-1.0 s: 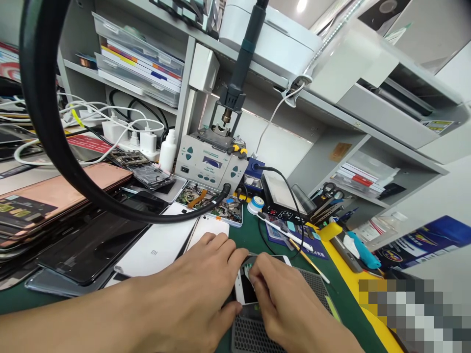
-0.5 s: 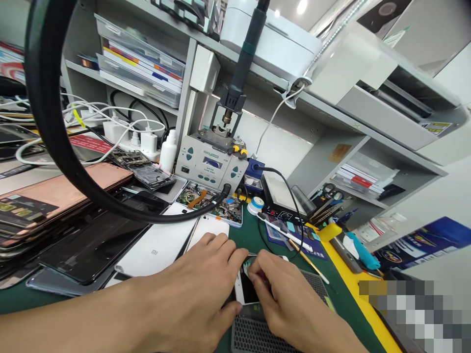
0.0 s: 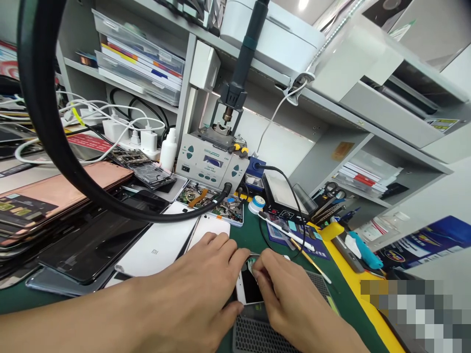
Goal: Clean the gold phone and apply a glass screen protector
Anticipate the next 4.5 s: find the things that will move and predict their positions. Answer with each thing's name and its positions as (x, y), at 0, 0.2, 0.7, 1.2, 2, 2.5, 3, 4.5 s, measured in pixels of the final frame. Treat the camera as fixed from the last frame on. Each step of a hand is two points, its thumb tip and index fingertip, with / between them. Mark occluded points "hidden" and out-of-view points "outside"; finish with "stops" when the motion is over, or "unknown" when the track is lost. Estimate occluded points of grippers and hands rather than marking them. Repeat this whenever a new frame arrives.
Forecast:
small white and green cleaning wipe: (252, 267) (252, 271) (254, 275) (255, 284) (248, 285) (266, 271) (257, 285) (256, 281)
right hand: (261, 272)/(259, 286) (264, 275)/(263, 290) (265, 279)/(264, 295) (267, 292)/(268, 305) (257, 293)/(256, 306) (275, 277)/(279, 289) (268, 291)/(269, 307) (267, 289)/(269, 306)

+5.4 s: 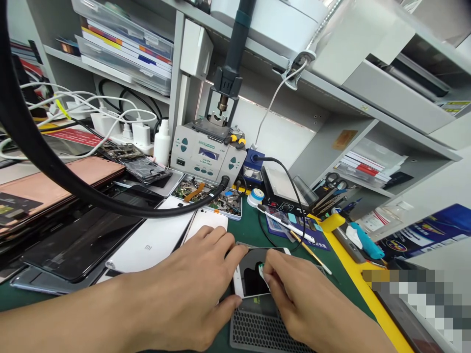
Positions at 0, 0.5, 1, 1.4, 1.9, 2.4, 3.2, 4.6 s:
small white and green cleaning wipe: (262, 271) (264, 272) (258, 280) (265, 274) (258, 281) (258, 281) (256, 280) (256, 277)
left hand: (236, 296)/(241, 274) (236, 296)/(241, 273) (237, 293)/(248, 264) (236, 297)/(242, 272) (235, 294)/(247, 264) (236, 294)/(241, 271) (236, 294)/(237, 275) (236, 293)/(234, 279)
right hand: (273, 275)/(277, 291) (275, 278)/(278, 294) (270, 286)/(271, 304) (279, 281)/(279, 297) (271, 287)/(272, 304) (270, 286)/(272, 303) (267, 285)/(269, 302) (265, 282)/(268, 299)

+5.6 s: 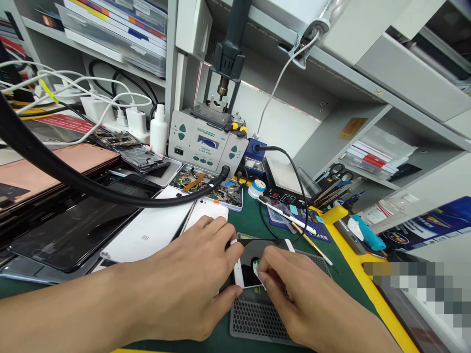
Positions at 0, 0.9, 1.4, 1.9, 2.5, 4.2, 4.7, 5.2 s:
small white and green cleaning wipe: (256, 268) (256, 268) (256, 267) (256, 267) (256, 268) hidden (306, 260) (336, 271)
right hand: (266, 273)/(268, 290) (266, 271)/(267, 288) (266, 273)/(268, 290) (266, 272)/(268, 289) (266, 273)/(269, 289) (277, 246)/(283, 247) (297, 246)/(297, 245) (328, 257)/(332, 259)

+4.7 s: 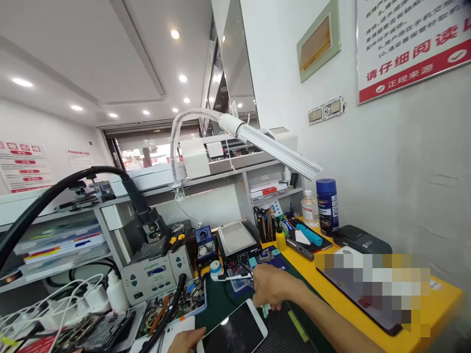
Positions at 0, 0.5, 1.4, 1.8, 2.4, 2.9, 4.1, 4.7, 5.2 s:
gold phone with white front: hidden hidden (221, 346) (223, 332) (211, 334) (197, 333) hidden (217, 329) (211, 330)
small white and green cleaning wipe: (265, 309) (254, 314) (222, 340) (247, 324) (218, 300) (177, 315) (228, 274) (237, 298) (223, 310)
right hand: (252, 303)/(256, 300) (247, 306)/(248, 306) (232, 342)/(220, 348) (247, 323)/(237, 325) (222, 300)/(216, 304) (189, 321)/(177, 327) (227, 272)/(232, 282) (239, 297)/(243, 307) (226, 317)/(225, 323)

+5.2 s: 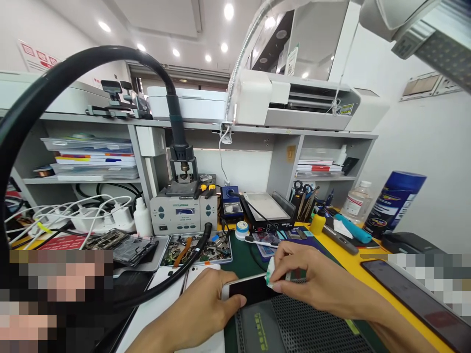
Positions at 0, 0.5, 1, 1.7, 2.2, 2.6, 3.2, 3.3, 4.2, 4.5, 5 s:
gold phone with white front: (252, 289) (254, 289) (244, 292) (256, 290) (254, 291) (243, 291) (241, 289) (240, 288) (253, 283) (266, 283) (261, 290)
small white and green cleaning wipe: (270, 275) (277, 278) (233, 299) (276, 282) (272, 284) (224, 294) (256, 260) (257, 257) (229, 277) (268, 253) (282, 280)
left hand: (243, 295)/(236, 309) (242, 295)/(230, 309) (251, 311)/(236, 310) (254, 312)/(230, 308) (252, 309)/(231, 305) (245, 295)/(239, 304) (253, 271)/(261, 259) (253, 271)/(262, 259) (267, 296)/(256, 311) (260, 301)/(241, 315) (255, 289)/(244, 309)
right hand: (274, 283)/(273, 289) (276, 270)/(275, 275) (235, 295)/(230, 306) (275, 277)/(271, 278) (271, 278)/(266, 274) (226, 291)/(217, 295) (261, 257)/(254, 246) (262, 255)/(256, 243) (238, 269)/(227, 273) (270, 245)/(265, 251) (280, 270)/(279, 282)

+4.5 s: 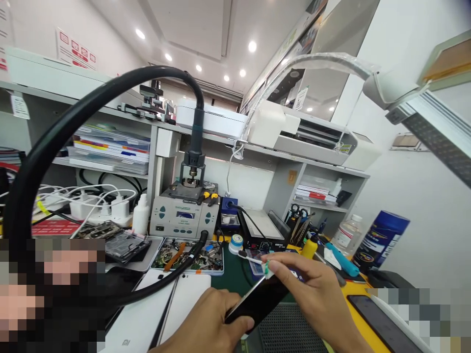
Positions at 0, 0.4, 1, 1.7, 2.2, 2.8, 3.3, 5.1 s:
gold phone with white front: (259, 300) (252, 307) (244, 306) (243, 322) (255, 311) (248, 312) (244, 312) (237, 297)
small white and green cleaning wipe: (266, 268) (274, 299) (235, 306) (222, 328) (258, 319) (258, 308) (220, 318) hidden
left hand: (251, 318)/(230, 330) (247, 305)/(232, 326) (243, 313)/(226, 326) (232, 336)/(220, 332) (247, 332)/(229, 339) (247, 332)/(222, 332) (240, 333)/(222, 326) (239, 273)/(214, 286)
right hand: (270, 261)/(263, 266) (273, 288)/(271, 301) (241, 295)/(231, 305) (232, 321)/(221, 322) (257, 311)/(251, 320) (256, 299)/(260, 309) (229, 316)/(223, 315) unknown

